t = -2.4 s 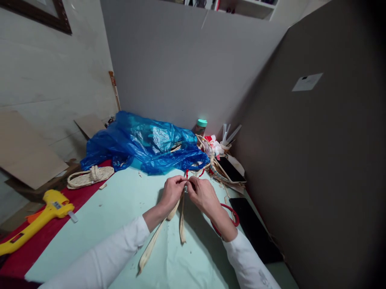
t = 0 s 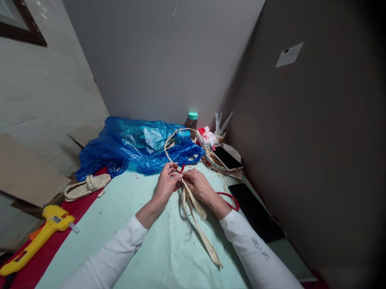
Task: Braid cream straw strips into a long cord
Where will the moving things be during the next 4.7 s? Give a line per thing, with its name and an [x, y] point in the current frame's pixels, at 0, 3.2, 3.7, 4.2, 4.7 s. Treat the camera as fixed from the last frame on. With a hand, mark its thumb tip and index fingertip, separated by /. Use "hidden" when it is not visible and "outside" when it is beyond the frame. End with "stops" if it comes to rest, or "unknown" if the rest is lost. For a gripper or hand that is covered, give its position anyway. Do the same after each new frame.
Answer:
braided straw cord with loose ends: [182, 179] [189, 185] stops
blue plastic bag: [140, 147] [150, 143] [142, 144] [140, 145] [137, 147]
cream straw strip: hidden hidden [170, 139] [172, 140] [183, 108]
left hand: [184, 175]/[177, 168] [144, 110]/[155, 110] [165, 143]/[168, 141] [158, 151]/[163, 146] [158, 153]/[163, 150]
right hand: [183, 179]/[181, 184] [173, 146]/[171, 147] [174, 136]/[173, 138] [180, 138]/[177, 140] [180, 125]/[179, 126]

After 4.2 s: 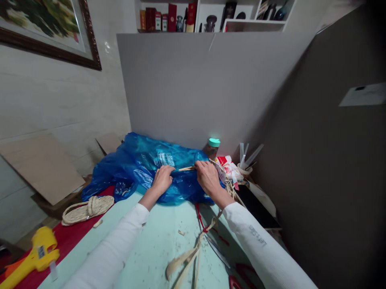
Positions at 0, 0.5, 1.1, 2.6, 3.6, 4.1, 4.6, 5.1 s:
blue plastic bag: [152, 170] [149, 169] [147, 172] [152, 189] stops
cream straw strip: [188, 169] [206, 137] [220, 152] [228, 222] [226, 238] [231, 224] [227, 221] [228, 225]
left hand: [170, 177]/[176, 172] [170, 179]/[176, 176] [172, 187]/[173, 189] [228, 230]/[225, 229] [192, 199]/[196, 196] [221, 213]/[217, 206] [232, 223]/[222, 220] [231, 224]/[223, 221]
right hand: [198, 169]/[194, 169] [200, 155]/[198, 155] [207, 162]/[209, 161] [227, 227]/[222, 227] [234, 252]/[234, 259] [231, 232]/[229, 228] [228, 230]/[230, 231] [229, 234]/[227, 230]

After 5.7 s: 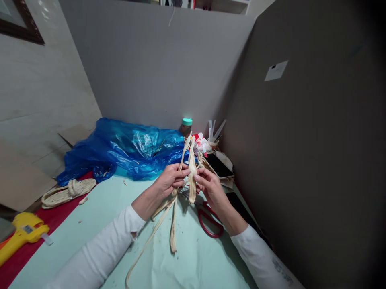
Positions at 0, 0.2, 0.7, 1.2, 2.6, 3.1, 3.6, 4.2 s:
cream straw strip: [192, 170] [192, 170] [193, 172] [192, 172] [187, 171] [188, 173] [177, 159] [198, 175]
cream straw strip: hidden hidden hidden hidden [195, 174] [193, 176] [206, 195] [230, 187]
cream straw strip: hidden hidden hidden hidden hidden hidden [197, 193] [207, 212]
left hand: [193, 172]/[190, 172] [193, 172]/[188, 172] [196, 175]/[193, 174] [194, 175]/[190, 174] [191, 171]/[185, 170] [196, 175]/[191, 172] [190, 169]/[184, 170] [210, 193]/[201, 191]
right hand: [194, 176]/[196, 177] [193, 176]/[196, 178] [193, 178]/[195, 180] [195, 176]/[196, 177] [196, 175]/[196, 177] [190, 179]/[192, 177] [202, 199]/[204, 196] [226, 194]/[225, 195]

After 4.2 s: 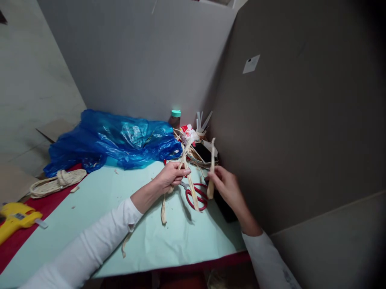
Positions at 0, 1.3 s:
cream straw strip: [185, 159] [173, 152]
cream straw strip: [192, 189] [172, 155]
left hand: [194, 172]/[187, 172] [184, 165]/[181, 165]
right hand: [209, 174]/[208, 175] [182, 167]/[183, 170]

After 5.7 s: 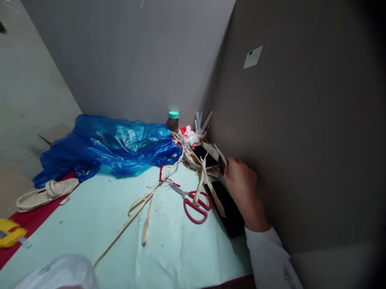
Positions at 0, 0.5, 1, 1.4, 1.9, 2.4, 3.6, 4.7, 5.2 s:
cream straw strip: [222, 157] [189, 174] [177, 171] [180, 165] [177, 168] [184, 168] [177, 169] [180, 166] [292, 141]
right hand: [229, 167]/[228, 168] [185, 164]/[185, 165] [181, 161]/[179, 163] [183, 162]/[183, 165] [180, 166]/[180, 168] [188, 162]/[189, 166] [176, 170]/[178, 173] [180, 170]/[179, 171] [268, 145]/[266, 153]

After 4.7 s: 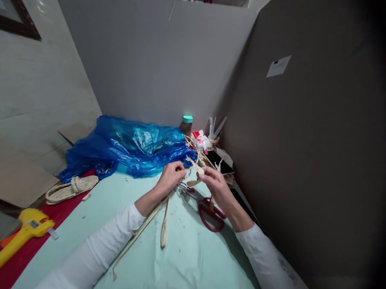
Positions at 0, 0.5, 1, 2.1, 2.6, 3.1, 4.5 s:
braided straw cord with loose ends: [169, 196] [169, 196] [169, 196] [169, 196] [169, 196] [169, 196] [176, 188]
cream straw strip: [198, 171] [334, 157] [237, 166] [225, 169] [203, 213] [271, 276] [190, 188]
left hand: [184, 173]/[184, 175] [183, 175]/[185, 177] [209, 190]/[209, 192] [198, 175]/[193, 171] [190, 166]/[195, 162] [165, 185]/[167, 184] [178, 192]/[176, 190]
right hand: [200, 176]/[199, 177] [304, 158]/[301, 166] [215, 178]/[215, 175] [198, 174]/[197, 170] [194, 225]/[192, 220] [248, 277]/[236, 250] [180, 194]/[180, 197]

